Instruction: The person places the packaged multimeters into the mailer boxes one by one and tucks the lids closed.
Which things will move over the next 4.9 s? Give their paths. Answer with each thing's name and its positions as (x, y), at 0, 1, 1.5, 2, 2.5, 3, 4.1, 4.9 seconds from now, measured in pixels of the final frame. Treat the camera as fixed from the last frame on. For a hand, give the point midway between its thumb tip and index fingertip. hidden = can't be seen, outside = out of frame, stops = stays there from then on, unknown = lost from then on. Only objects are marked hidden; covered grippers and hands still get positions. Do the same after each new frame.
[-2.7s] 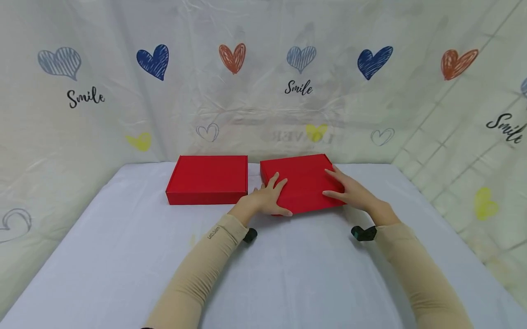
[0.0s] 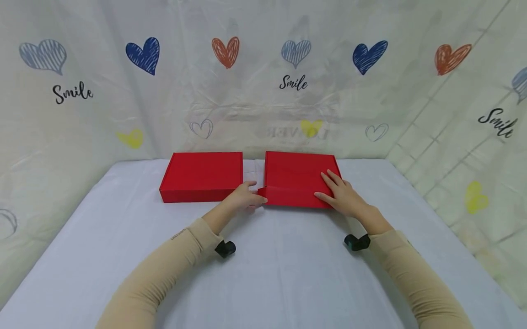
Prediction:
left hand: (268, 191) (273, 198) (274, 200) (272, 193) (289, 182) (292, 185) (286, 184) (284, 185)

